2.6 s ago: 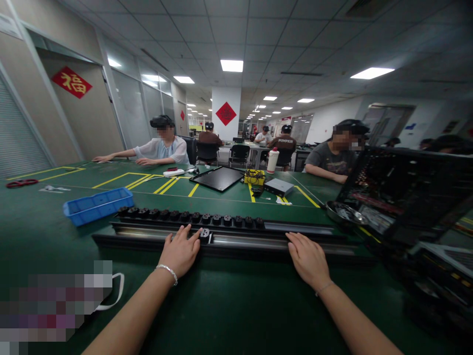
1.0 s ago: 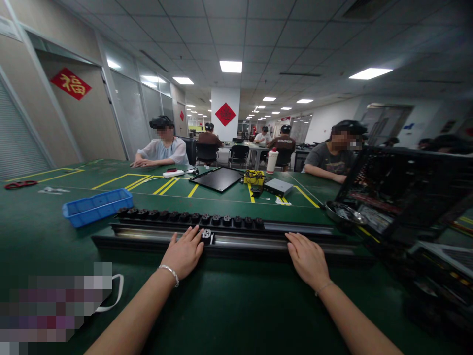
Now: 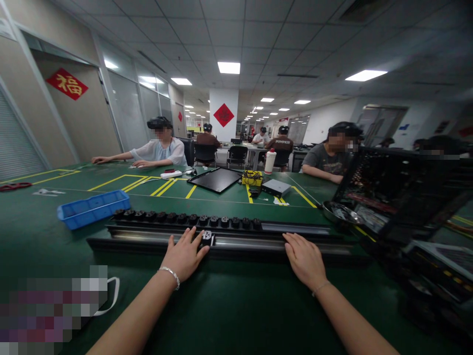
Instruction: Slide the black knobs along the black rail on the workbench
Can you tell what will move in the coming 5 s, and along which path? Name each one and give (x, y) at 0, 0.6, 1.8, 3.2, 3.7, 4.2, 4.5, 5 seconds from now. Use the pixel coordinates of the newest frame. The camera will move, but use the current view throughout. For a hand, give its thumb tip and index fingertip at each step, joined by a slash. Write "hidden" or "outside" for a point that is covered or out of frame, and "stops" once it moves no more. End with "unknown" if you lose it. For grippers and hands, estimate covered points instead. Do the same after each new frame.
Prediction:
left hand: (207, 247)/(204, 232) (209, 249)/(205, 232) (211, 250)/(206, 233) (214, 252)/(209, 233) stops

